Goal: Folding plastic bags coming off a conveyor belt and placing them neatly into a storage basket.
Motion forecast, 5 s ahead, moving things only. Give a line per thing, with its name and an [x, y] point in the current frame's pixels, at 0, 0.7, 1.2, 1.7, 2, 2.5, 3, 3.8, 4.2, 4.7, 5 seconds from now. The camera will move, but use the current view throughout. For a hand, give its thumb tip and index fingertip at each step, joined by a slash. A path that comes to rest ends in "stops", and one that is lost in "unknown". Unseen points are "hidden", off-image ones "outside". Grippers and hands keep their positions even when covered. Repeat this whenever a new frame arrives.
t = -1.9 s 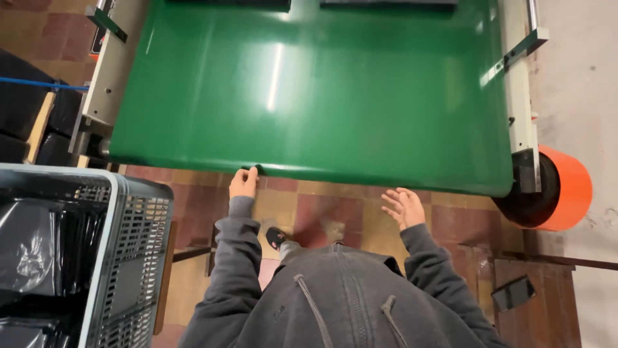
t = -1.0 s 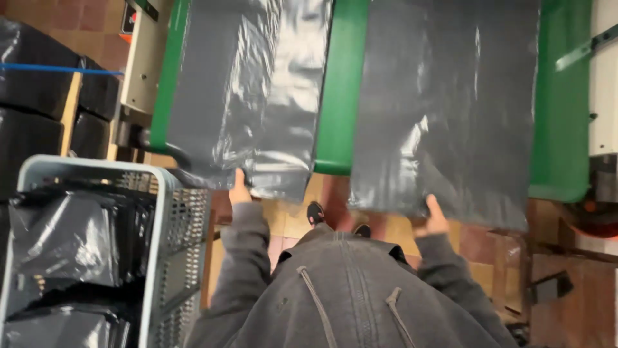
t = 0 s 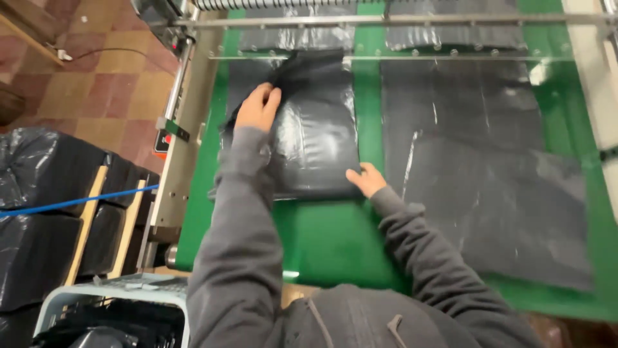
black plastic bag stack: [301, 130] [306, 156] [305, 153] [305, 154] [301, 192] [311, 209] [339, 233] [300, 226] stops
black plastic bag stack: [478, 179] [478, 179] [478, 179] [478, 179] [478, 179] [478, 179] [478, 179] [460, 180] [450, 205] [446, 163] [437, 164]
left hand: [276, 98]/[269, 92] [238, 228]/[236, 232] [244, 219]/[237, 215] [262, 151]/[282, 157] [211, 158]/[248, 156] [263, 251]/[261, 246] [283, 216]/[304, 232] [403, 229]/[383, 217] [411, 252]/[395, 251] [414, 180]/[404, 179] [405, 161]/[394, 159]
right hand: [350, 174]/[359, 167] [388, 225]/[384, 221] [354, 103]/[360, 84] [342, 105]/[335, 92] [361, 214]/[354, 209] [322, 262]/[313, 232] [352, 278]/[347, 275] [566, 247]/[595, 253] [561, 222]/[566, 228] [558, 86]/[561, 76] [509, 80]/[529, 55]

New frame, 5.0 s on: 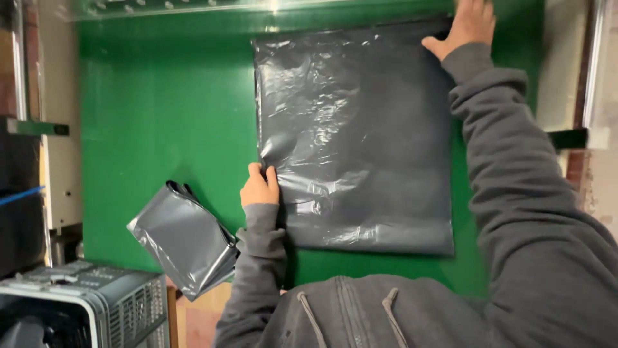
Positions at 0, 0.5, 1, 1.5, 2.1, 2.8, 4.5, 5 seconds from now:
black plastic bag stack: [355, 140] [364, 142] [357, 174] [369, 187] [411, 198] [277, 212] [30, 341] [50, 325]
left hand: [271, 170]/[260, 167] [292, 109]/[324, 111] [260, 172]/[257, 162] [324, 283]/[317, 275] [357, 215]/[346, 206] [148, 299]/[134, 291] unknown
right hand: [427, 40]/[453, 1] [408, 78]/[407, 61] [400, 250]/[392, 242] [337, 288]/[329, 265] [436, 264]/[435, 256] [308, 247]/[318, 236] outside/[17, 338] [61, 329]/[54, 310]

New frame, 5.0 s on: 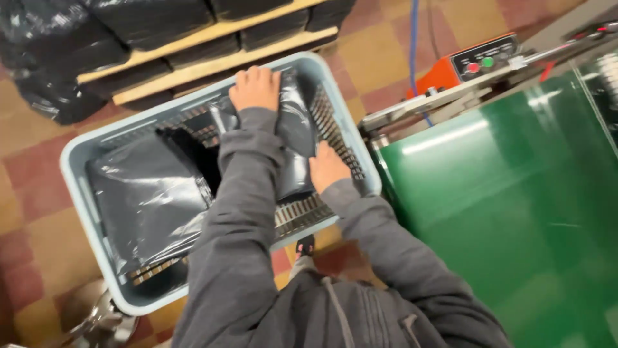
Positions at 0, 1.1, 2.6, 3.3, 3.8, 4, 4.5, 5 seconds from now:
black plastic bag stack: hidden [579, 214] [579, 185] [551, 235] [559, 234] [510, 226] [550, 231] [522, 244]
left hand: [275, 69]/[264, 73] [423, 259]/[418, 268] [514, 150]/[513, 127] [470, 190]/[464, 184] [498, 189]/[502, 175] [557, 216]/[568, 204] [505, 130]/[510, 144] [453, 238]/[472, 226]
right hand: [311, 160]/[324, 142] outside [520, 246]/[520, 250] [602, 264]/[603, 264] [614, 244]/outside [592, 238]/[605, 234] [611, 297]/[617, 293] [506, 289]/[531, 274]

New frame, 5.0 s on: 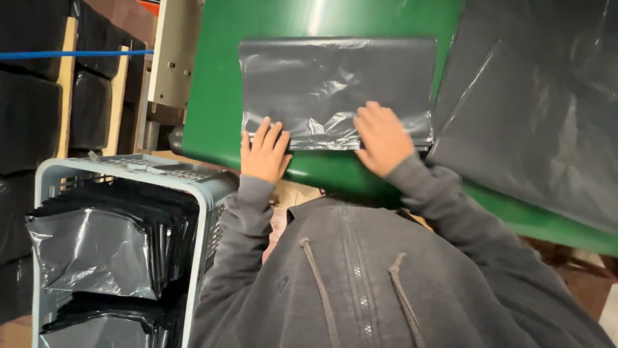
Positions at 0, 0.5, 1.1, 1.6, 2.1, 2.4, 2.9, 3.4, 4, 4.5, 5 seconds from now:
black plastic bag stack: [336, 94] [343, 129] [317, 146] [322, 143] stops
black plastic bag stack: [536, 111] [536, 111] [536, 111] [532, 109] [576, 171] [602, 159] [558, 55] [557, 50] [541, 49] [566, 81] [569, 106]
left hand: [289, 153]/[286, 131] [327, 163]/[328, 164] [288, 140]/[272, 127] [485, 139]/[487, 111] [459, 143]/[458, 139] [448, 203]/[454, 203] [465, 43]/[459, 43] outside [597, 56]/[613, 15] [453, 4]/[471, 28] [479, 149]/[499, 115]
right hand: [355, 148]/[354, 118] [337, 194]/[328, 181] [474, 186]/[474, 171] outside outside outside outside outside outside outside [615, 173]/outside

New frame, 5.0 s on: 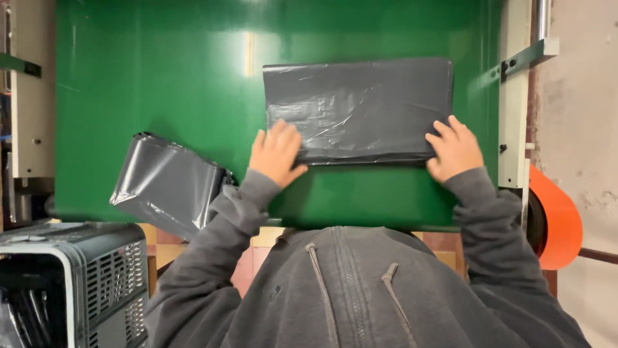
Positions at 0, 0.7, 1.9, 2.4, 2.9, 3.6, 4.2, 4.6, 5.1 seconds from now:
black plastic bag stack: [169, 184] [169, 184] [137, 155] [8, 316] hidden hidden hidden hidden hidden
black plastic bag stack: [359, 111] [399, 138] [168, 199] outside outside outside outside outside hidden
black plastic bag stack: hidden hidden hidden hidden hidden [122, 83] [122, 83] [143, 208] [169, 78]
black plastic bag stack: hidden hidden hidden hidden hidden [338, 39] [338, 39] [357, 196] [395, 105]
left hand: [302, 164]/[298, 132] [353, 99]/[347, 128] [147, 166]/[135, 164] outside outside [195, 253]/[194, 268] [145, 236]/[171, 230] [122, 301]/[115, 291] [34, 29]/[40, 12]
right hand: [429, 160]/[425, 137] [423, 183]/[422, 180] [214, 199]/[226, 182] [104, 252]/[93, 244] outside [327, 242]/[322, 238] [369, 243]/[354, 235] [393, 338]/outside [268, 120]/[267, 107]

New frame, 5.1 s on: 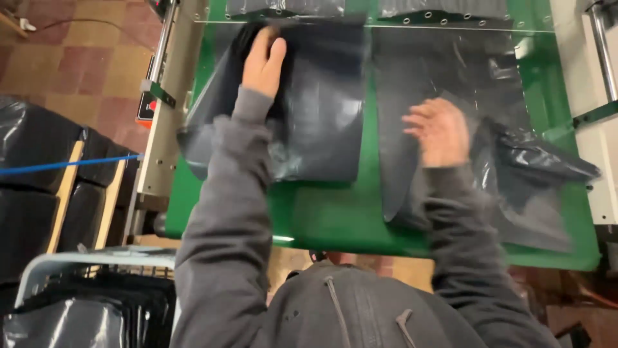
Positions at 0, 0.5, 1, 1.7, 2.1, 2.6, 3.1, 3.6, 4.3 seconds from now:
black plastic bag stack: [295, 106] [282, 102] [289, 126] [293, 127] [300, 160] [300, 167] [318, 198] [305, 193] [303, 187]
left hand: [278, 50]/[277, 41] [223, 164]/[210, 167] [257, 155]/[237, 143] [366, 173]/[371, 139] [240, 135]/[218, 121] [267, 210]/[261, 197] [285, 178]/[298, 200] [275, 188]/[262, 177] [409, 202]/[397, 205]
right hand: [423, 130]/[416, 122] [351, 147]/[361, 150] [358, 145]/[375, 148] [343, 63]/[341, 54] [362, 172]/[353, 166] [323, 208]/[316, 181] [333, 233]/[329, 230] [439, 205]/[435, 193] [550, 162]/[558, 156]

